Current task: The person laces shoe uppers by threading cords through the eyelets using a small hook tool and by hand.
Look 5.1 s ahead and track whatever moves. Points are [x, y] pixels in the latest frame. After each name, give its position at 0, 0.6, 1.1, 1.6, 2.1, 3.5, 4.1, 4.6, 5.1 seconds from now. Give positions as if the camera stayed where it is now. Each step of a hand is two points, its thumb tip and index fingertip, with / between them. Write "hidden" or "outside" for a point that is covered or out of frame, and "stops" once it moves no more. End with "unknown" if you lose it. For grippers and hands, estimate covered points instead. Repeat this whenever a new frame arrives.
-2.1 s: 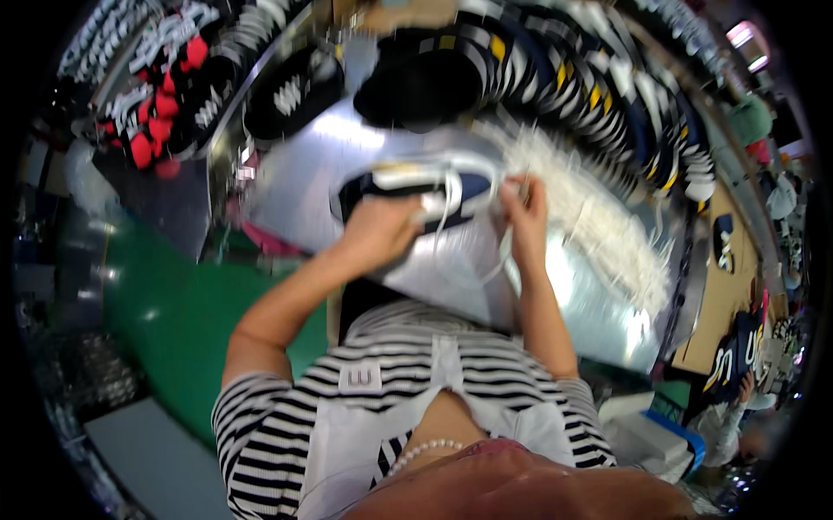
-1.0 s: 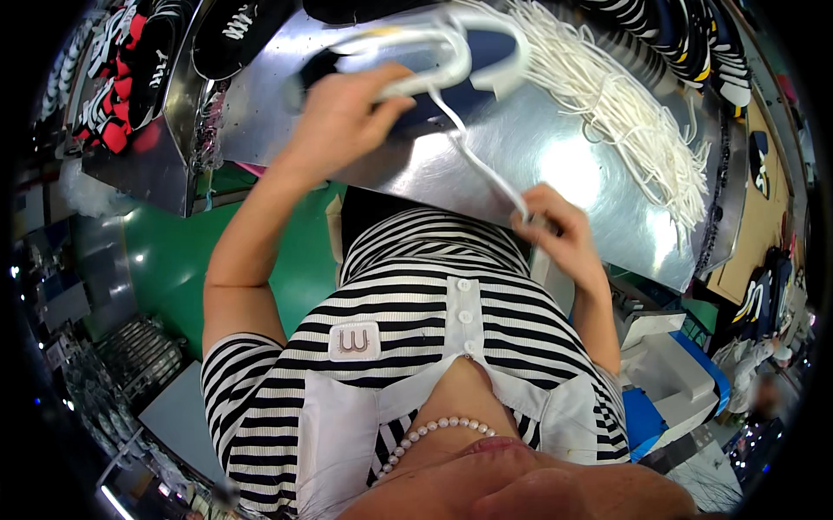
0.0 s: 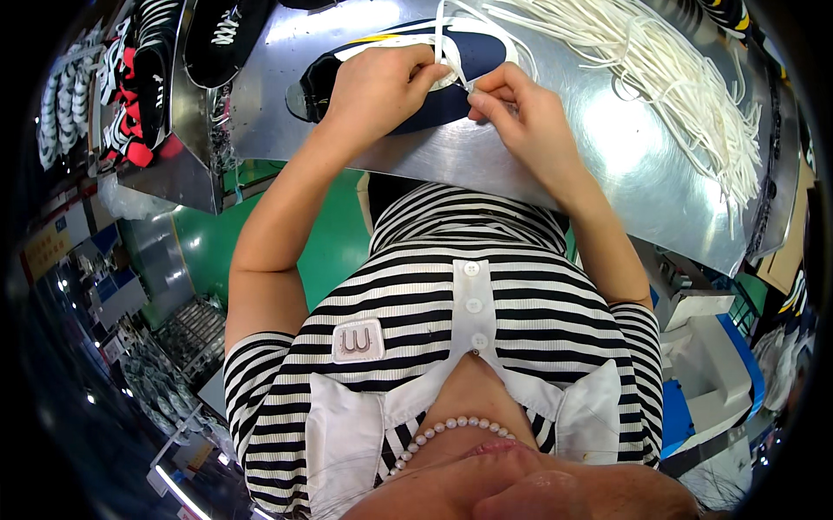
navy and white shoe upper: [410, 73] [407, 76] [379, 67] [405, 62] [412, 63] [460, 87] [443, 91] [454, 84] [452, 84]
white shoelace: [442, 39] [449, 47] [478, 129] [452, 121] [450, 114] [473, 98] [483, 99] [489, 113] [490, 111]
small hook tool: [474, 91] [454, 75] [563, 39] [546, 54] [535, 58] [578, 92] [514, 77] [520, 84] [499, 80]
left hand: [448, 71]/[425, 73] [435, 103]/[446, 77] [396, 120]/[416, 97] [433, 90]/[438, 86] [421, 60]/[426, 58] [450, 56]/[451, 47] [476, 48]/[476, 68] [477, 75]/[470, 69] [470, 86]/[469, 87]
right hand: [475, 92]/[480, 91] [451, 90]/[470, 75] [533, 54]/[540, 57] [492, 73]/[515, 33] [497, 58]/[515, 48] [537, 88]/[536, 66] [487, 77]/[501, 48] [505, 88]/[520, 75] [501, 85]/[511, 78]

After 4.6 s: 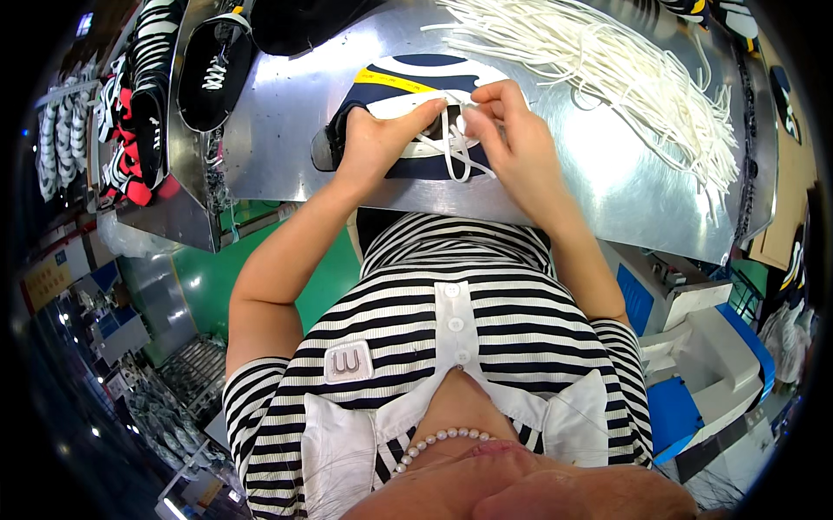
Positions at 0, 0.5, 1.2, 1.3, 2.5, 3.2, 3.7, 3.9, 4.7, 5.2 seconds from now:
navy and white shoe upper: [419, 117] [419, 117] [416, 128] [413, 123] [422, 138] [430, 148] [427, 142] [430, 136] [425, 128] [432, 140]
white shoelace: [454, 140] [456, 138] [460, 153] [457, 144] [461, 145] [465, 142] [467, 136] [468, 130] [466, 123] [456, 176]
small hook tool: [479, 109] [462, 107] hidden hidden [487, 95] [513, 168] [483, 150] [472, 168] [456, 157] [446, 147]
left hand: [439, 107]/[434, 101] [435, 117]/[436, 118] [432, 127]/[437, 123] [430, 125]/[435, 121] [426, 173]/[423, 165] [446, 171]/[444, 161] [439, 164]/[426, 151] [440, 162]/[425, 147] [448, 171]/[436, 155] [445, 188]/[437, 178]
right hand: [465, 116]/[479, 101] [464, 113]/[473, 105] [462, 114]/[475, 97] [471, 108]/[484, 94] [460, 105]/[477, 76] [516, 163]/[502, 153] [490, 151]/[487, 142] [478, 174]/[484, 172] [455, 163]/[468, 155] [444, 153]/[439, 142]

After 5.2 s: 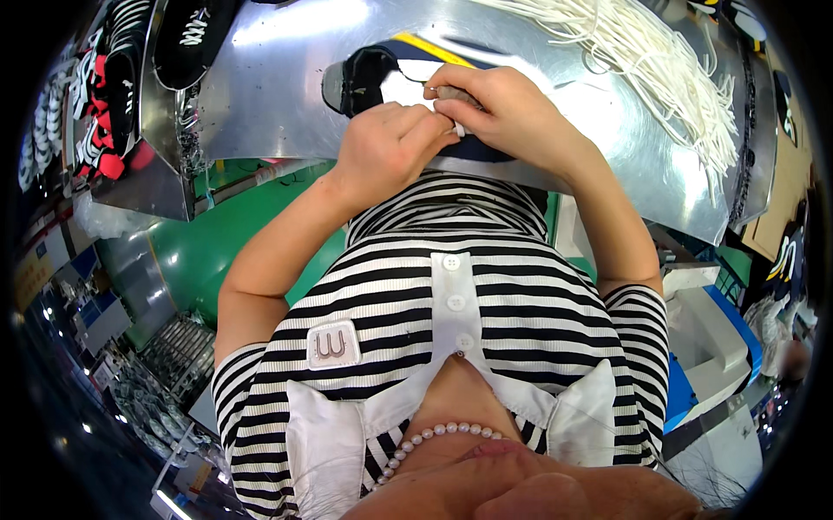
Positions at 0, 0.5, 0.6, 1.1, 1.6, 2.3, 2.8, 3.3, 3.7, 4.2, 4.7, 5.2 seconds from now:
navy and white shoe upper: [436, 88] [425, 90] [424, 89] [417, 98] [411, 97] [424, 80] [424, 77] [396, 17] [413, 20] [390, 16] [412, 54] [416, 51]
white shoelace: [461, 127] [457, 128] [458, 130] [460, 109] [448, 96] [459, 74] [468, 76] [428, 32] [466, 26] [448, 30] [458, 42] [457, 41]
small hook tool: [453, 95] [466, 105] [470, 99] [475, 65] [474, 85] [544, 69] [529, 43] [521, 133] [498, 65] [483, 154] [498, 19] [477, 81]
left hand: [447, 140]/[439, 129] [441, 140]/[433, 130] [442, 139]/[435, 129] [444, 106]/[415, 52] [432, 86]/[415, 54] [417, 68]/[417, 36] [444, 124]/[433, 75] [422, 49]/[403, 39] [446, 72]/[441, 56] [417, 55]/[421, 29] [443, 74]/[434, 57] [449, 75]/[424, 62]
right hand: [451, 100]/[444, 90] [459, 118]/[452, 99] [458, 114]/[449, 95] [448, 74]/[446, 54] [468, 89]/[477, 78] [523, 84]/[527, 58] [511, 51]/[516, 40] [492, 140]/[483, 120] [462, 67]/[461, 65] [461, 155]/[460, 150] [472, 20]/[474, 12] [481, 84]/[492, 79]

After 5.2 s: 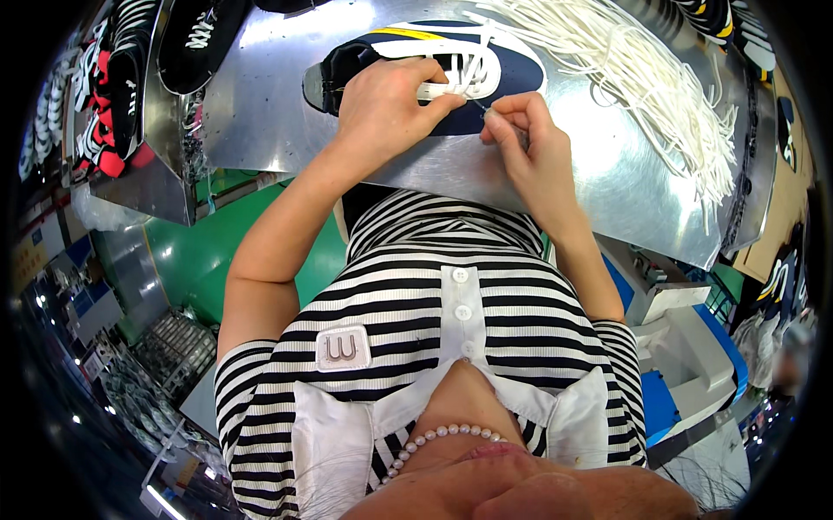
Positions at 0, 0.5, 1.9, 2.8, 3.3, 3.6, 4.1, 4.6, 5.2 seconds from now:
navy and white shoe upper: [427, 75] [422, 79] [430, 89] [413, 99] [409, 101] [408, 99] [415, 91] [425, 94] [435, 78]
white shoelace: [469, 68] [454, 72] [473, 100] [462, 104] [459, 100] [452, 113] [459, 99] [442, 95] [449, 80]
small hook tool: [487, 110] [467, 110] hidden [476, 55] [479, 82] [460, 87] [502, 67] [458, 91] [466, 141]
left hand: [459, 102]/[434, 86] [456, 118]/[440, 102] [442, 130]/[437, 119] [450, 86]/[418, 54] [445, 89]/[418, 54] [438, 95]/[425, 58] [432, 89]/[424, 49] [431, 91]/[428, 48] [429, 58]/[419, 31]
right hand: [490, 115]/[501, 110] [468, 114]/[480, 112] unknown

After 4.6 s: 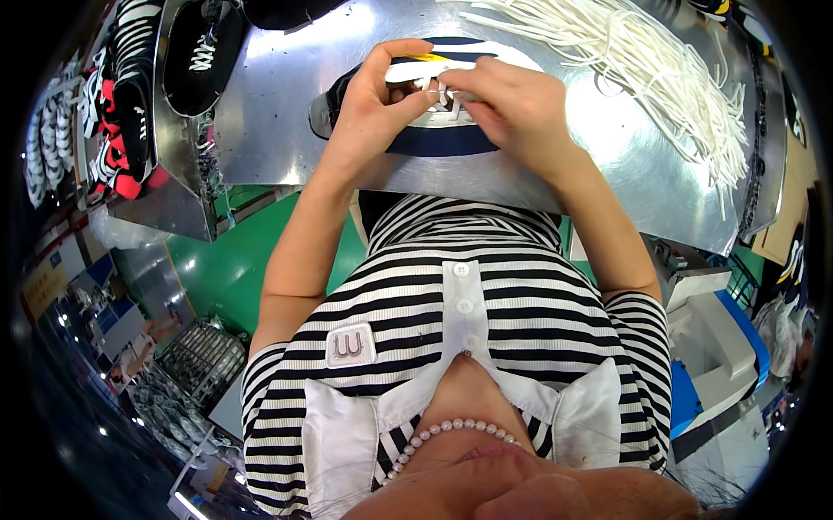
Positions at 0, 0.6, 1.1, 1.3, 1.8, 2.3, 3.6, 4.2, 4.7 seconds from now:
navy and white shoe upper: [429, 99] [438, 82] [424, 88] [423, 90] [425, 78] [420, 80] [473, 103] [430, 107] [440, 105]
white shoelace: [445, 99] [451, 84] [455, 83] [444, 77] [450, 67] [445, 68] [486, 104] [435, 108] [461, 102]
small hook tool: [461, 94] [473, 143] [490, 112] [479, 95] [467, 109] [485, 110] hidden hidden [499, 76]
left hand: [434, 96]/[427, 53] [429, 63]/[416, 36] [425, 119]/[416, 97] [447, 122]/[426, 98] [443, 107]/[424, 87] [466, 128]/[454, 114] [435, 106]/[447, 116] [372, 127]/[380, 124] [419, 118]/[422, 108]
right hand: [467, 97]/[446, 79] [449, 153]/[439, 134] [448, 112]/[452, 111] [440, 94]/[445, 100] [470, 116]/[479, 115] [489, 108]/[495, 116] [506, 72]/[508, 63] [458, 91]/[464, 81] [492, 85]/[500, 73]

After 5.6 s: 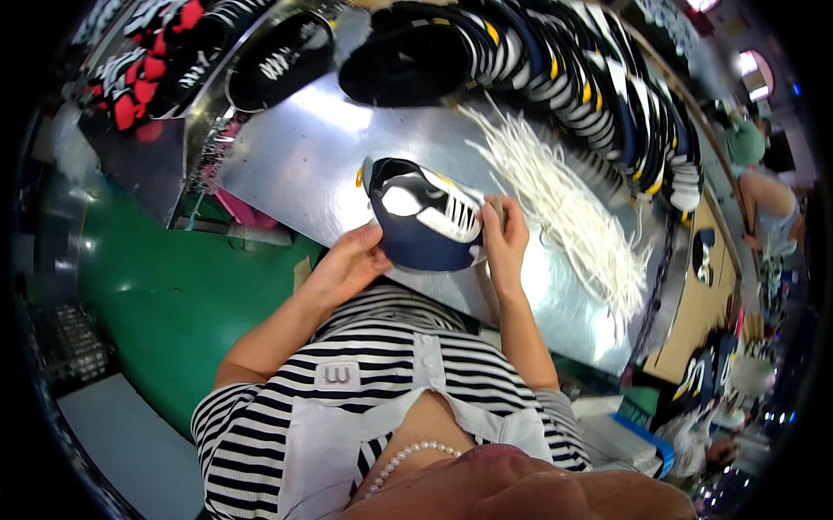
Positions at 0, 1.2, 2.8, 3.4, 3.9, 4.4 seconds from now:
navy and white shoe upper: [423, 218] [293, 39] [351, 53] stops
white shoelace: [458, 212] [289, 44] [340, 54] stops
small hook tool: [498, 212] [471, 156] [644, 211] [490, 197] [495, 217] [488, 223]
navy and white shoe upper: [406, 65] [406, 65] [452, 236] [427, 203] [456, 190] [443, 196]
white shoelace: hidden hidden [537, 284] [443, 240] [464, 239] [465, 242]
left hand: [365, 236]/[388, 228] [319, 49]/[314, 37] [374, 170]/[375, 155] [447, 175]/[444, 193] [468, 187]/[477, 202] [461, 202]/[462, 197]
right hand: [485, 208]/[485, 202] [473, 160]/[478, 158] [624, 210]/[615, 196] [472, 189]/[469, 185] [478, 209]/[473, 209] [482, 226]/[480, 220]

